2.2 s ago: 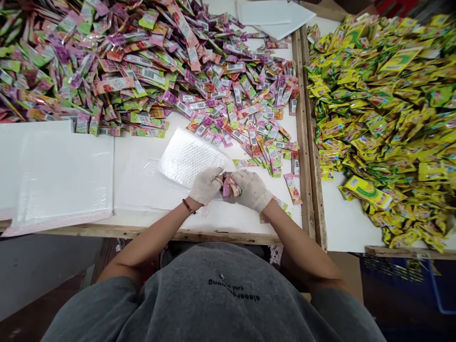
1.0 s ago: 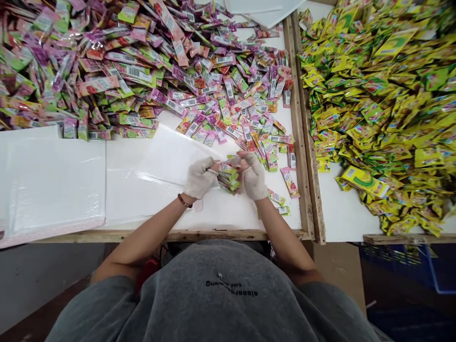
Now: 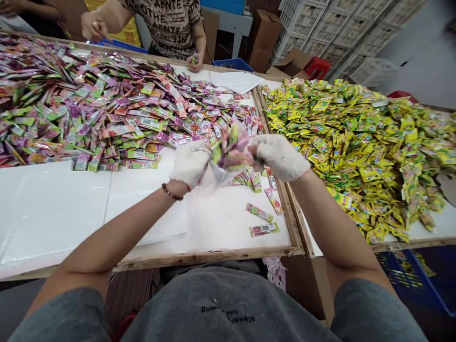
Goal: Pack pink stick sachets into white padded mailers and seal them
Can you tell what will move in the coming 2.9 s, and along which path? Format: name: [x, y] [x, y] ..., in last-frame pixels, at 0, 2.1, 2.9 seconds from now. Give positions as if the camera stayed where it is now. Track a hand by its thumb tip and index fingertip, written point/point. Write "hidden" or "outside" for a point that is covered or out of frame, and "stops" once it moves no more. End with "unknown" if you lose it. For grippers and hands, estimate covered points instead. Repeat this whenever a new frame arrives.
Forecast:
white padded mailer: [222, 173] [217, 186] [218, 183]
left hand: [211, 152]/[205, 160] [226, 192]/[232, 185] [229, 201]/[237, 194]
right hand: [245, 148]/[252, 150] [220, 219]/[219, 222] [239, 218]/[235, 220]

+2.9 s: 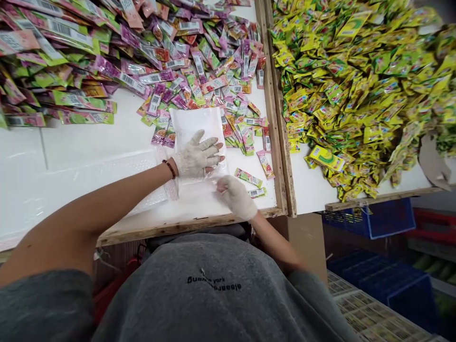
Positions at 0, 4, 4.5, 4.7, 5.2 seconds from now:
loose heap of pink stick sachets: hidden [221, 106] [219, 152] [236, 113] [222, 139]
left hand: [211, 168]/[221, 159] [209, 82]/[201, 89] [204, 175]/[208, 144] unknown
right hand: [222, 187]/[218, 189] [232, 93]/[236, 85] [226, 176]/[237, 154] [235, 123]/[236, 116] [227, 168]/[235, 147]

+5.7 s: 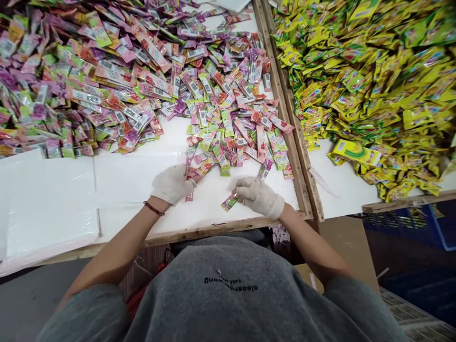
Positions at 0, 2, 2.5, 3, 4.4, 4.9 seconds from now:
right hand: [238, 195]/[232, 193] [266, 142]/[270, 141] [238, 152]/[234, 149] [242, 143]/[245, 140] [258, 160]/[256, 156] [264, 179]/[262, 173]

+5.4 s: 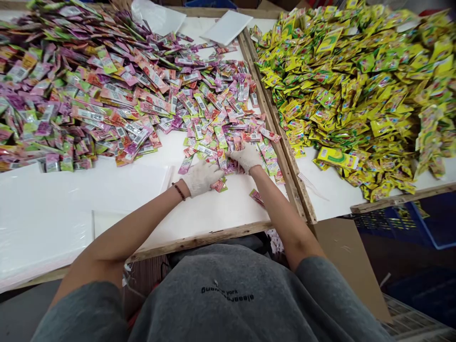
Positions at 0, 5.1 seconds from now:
white padded mailer: [128, 188] [160, 210]
bunch of pink stick sachets: [219, 181] [205, 201]
left hand: [211, 180]/[217, 177] [187, 197]/[192, 197]
right hand: [228, 153]/[236, 151] [208, 212]/[206, 198]

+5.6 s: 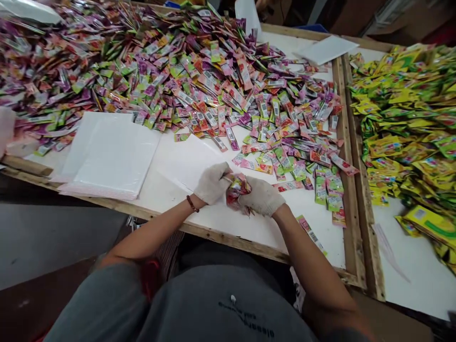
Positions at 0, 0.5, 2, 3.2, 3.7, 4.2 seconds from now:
white padded mailer: [191, 166] [193, 163] [186, 156] [227, 151] [232, 153] [252, 127]
bunch of pink stick sachets: [238, 190] [237, 194] [228, 192] [250, 126] [258, 111] [272, 97]
left hand: [230, 177]/[228, 181] [235, 177]/[236, 179] [223, 172]/[223, 175] [230, 120]/[215, 125] unknown
right hand: [241, 200]/[239, 191] [231, 199]/[233, 185] [229, 179]/[228, 175] unknown

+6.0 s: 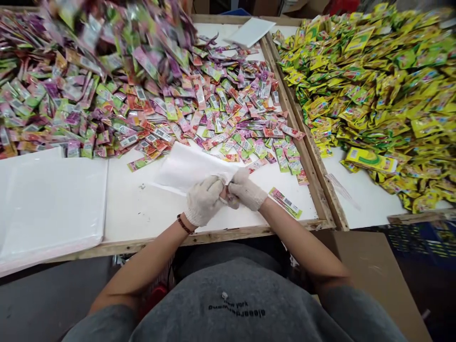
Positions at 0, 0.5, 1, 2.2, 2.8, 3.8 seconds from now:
white padded mailer: [191, 173] [207, 190] [191, 183] [190, 187] [187, 179] [179, 200]
left hand: [224, 189]/[225, 188] [201, 177]/[201, 166] [214, 187]/[216, 178] [207, 212]/[200, 210] [181, 207]/[184, 206] [135, 229]/[157, 211]

